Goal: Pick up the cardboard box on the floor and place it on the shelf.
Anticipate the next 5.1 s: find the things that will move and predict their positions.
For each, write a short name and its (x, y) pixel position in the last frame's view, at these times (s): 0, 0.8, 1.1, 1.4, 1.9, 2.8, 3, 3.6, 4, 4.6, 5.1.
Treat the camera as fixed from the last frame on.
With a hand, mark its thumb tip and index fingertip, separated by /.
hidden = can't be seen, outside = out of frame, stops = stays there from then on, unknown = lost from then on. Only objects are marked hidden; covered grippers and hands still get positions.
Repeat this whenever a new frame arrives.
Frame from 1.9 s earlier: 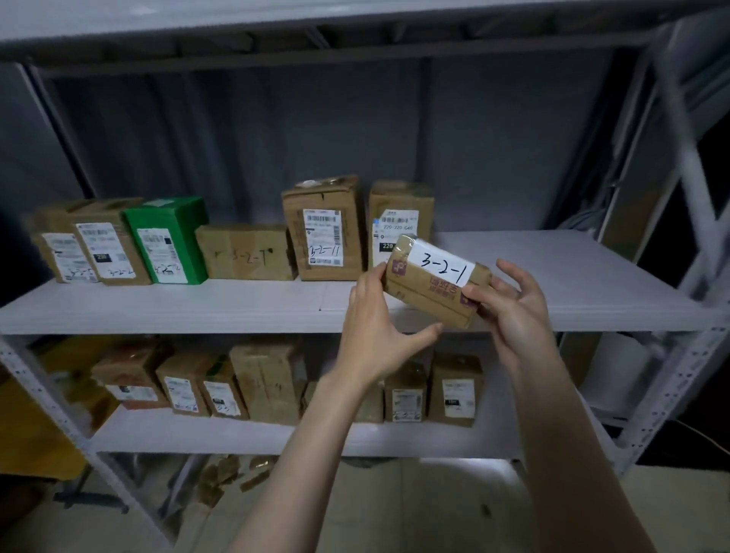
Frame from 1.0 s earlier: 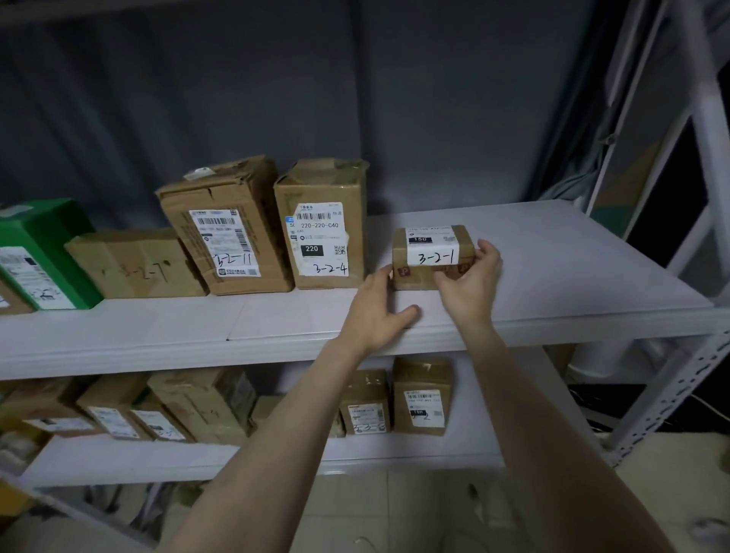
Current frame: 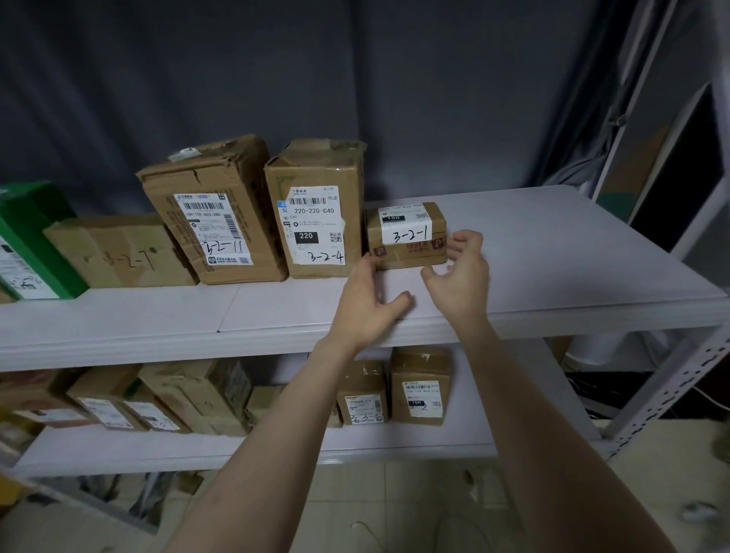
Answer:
left hand: (410, 292)/(386, 260) (407, 287)/(384, 265) (385, 305)/(368, 278) (299, 348)/(279, 322) outside outside outside outside outside outside outside
right hand: (424, 267)/(454, 237) (426, 266)/(443, 246) (418, 268)/(425, 254) (304, 337)/(301, 326) outside outside outside outside outside outside outside

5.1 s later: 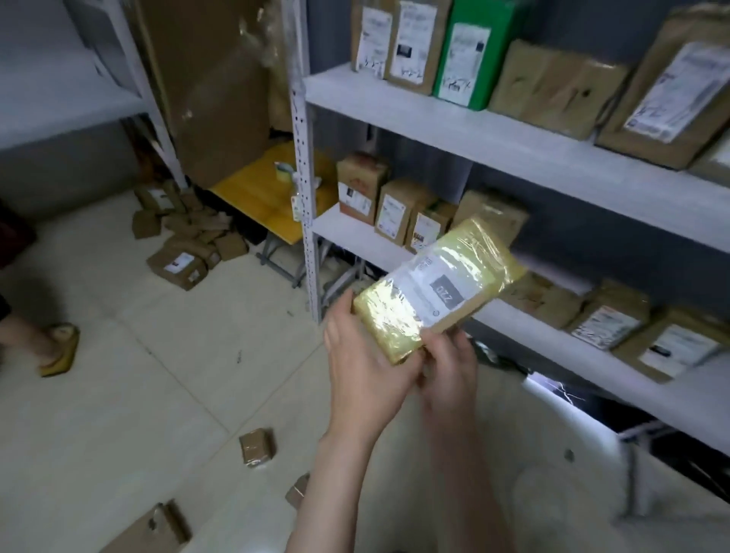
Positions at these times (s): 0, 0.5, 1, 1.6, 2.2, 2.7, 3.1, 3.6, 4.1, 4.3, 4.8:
yellow-taped box marked 3-2-8: (439, 290) (452, 277) (350, 251) (360, 263) (263, 268) (257, 293) (288, 305) (255, 302) (299, 279) (329, 269) (343, 275)
left hand: (429, 342)/(355, 284) (316, 359)/(306, 277) (112, 334)/(109, 192) (189, 349)/(73, 165) (169, 278)/(225, 284) (117, 332)/(210, 303) (195, 364)/(278, 345) (119, 461)/(170, 331) (133, 401)/(192, 328) (184, 313)/(232, 295) (222, 315)/(241, 281)
right hand: (416, 333)/(431, 311) (391, 384)/(411, 302) (459, 331)/(420, 250) (449, 339)/(430, 297) (228, 423)/(343, 266) (317, 356)/(311, 291) (346, 330)/(327, 297) (372, 307)/(335, 301) (332, 335)/(368, 298) (351, 339)/(404, 292) (383, 331)/(450, 289)

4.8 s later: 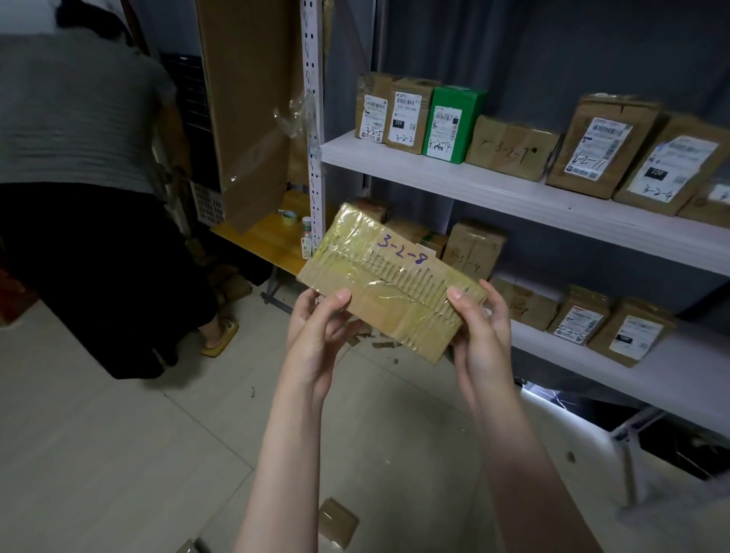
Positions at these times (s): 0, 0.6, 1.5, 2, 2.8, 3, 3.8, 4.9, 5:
yellow-taped box marked 3-2-8: (391, 282) (496, 238) outside outside outside outside outside outside outside
left hand: (351, 294)/(341, 282) (458, 264)/(432, 258) outside outside outside outside outside outside outside
right hand: (446, 293)/(472, 277) (559, 234)/(575, 237) outside outside outside outside outside outside outside

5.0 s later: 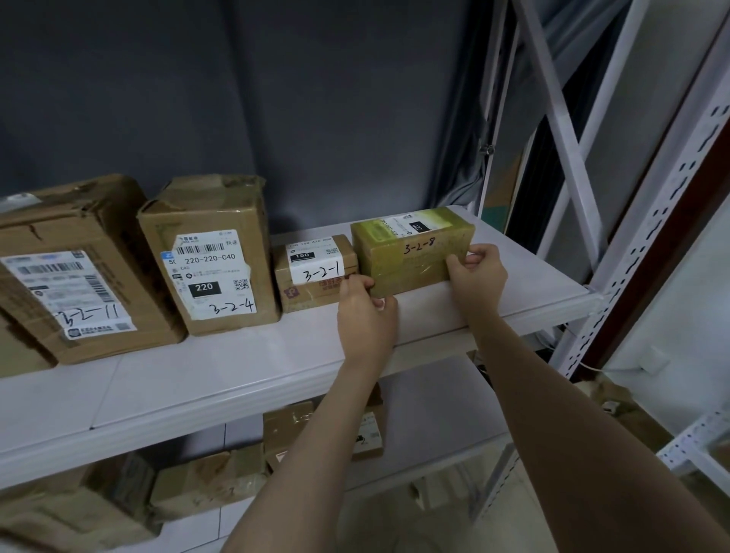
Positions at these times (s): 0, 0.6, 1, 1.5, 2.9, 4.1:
left hand: (384, 298)/(373, 282) (381, 298)/(369, 281) (382, 296)/(367, 286) (344, 331)/(340, 333) unknown
right hand: (453, 256)/(469, 250) (450, 254)/(465, 252) (448, 253)/(477, 243) (412, 332)/(443, 314) unknown

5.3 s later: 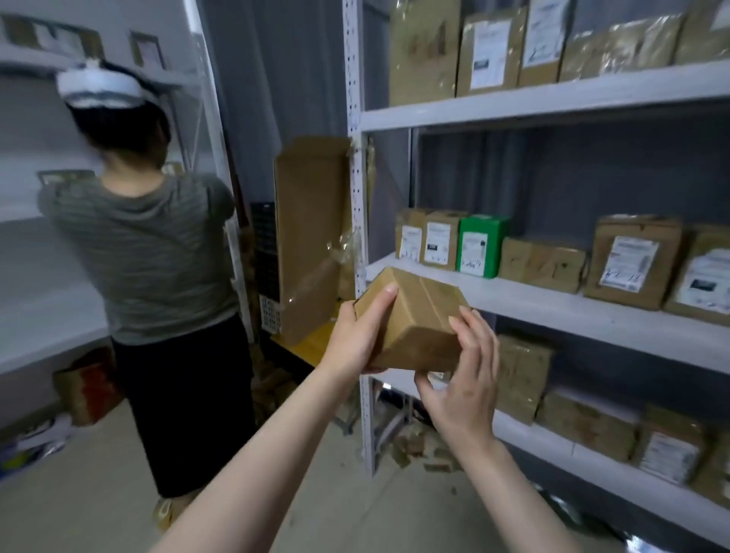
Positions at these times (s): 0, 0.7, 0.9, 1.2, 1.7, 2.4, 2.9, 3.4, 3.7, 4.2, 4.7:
small cardboard box marked 3-1-4: (413, 320) outside outside outside outside outside outside outside outside outside outside
left hand: (393, 283)/(377, 302) (600, 98)/outside outside outside outside outside outside outside outside outside outside
right hand: (415, 365)/(455, 315) outside outside outside outside outside outside outside outside outside outside

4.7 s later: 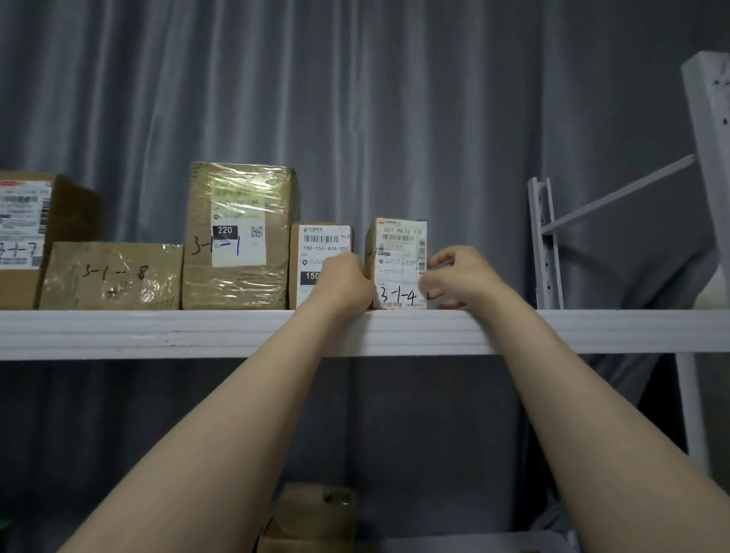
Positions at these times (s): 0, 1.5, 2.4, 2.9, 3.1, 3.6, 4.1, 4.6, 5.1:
small cardboard box marked 3-1-4: (397, 263) (389, 270) (366, 264) hidden hidden hidden hidden hidden hidden
left hand: (371, 295)/(367, 290) (388, 263)/(365, 264) (137, 329)/(139, 296) unknown
right hand: (425, 289)/(425, 274) (438, 276)/(418, 276) (251, 274)/(235, 254) unknown

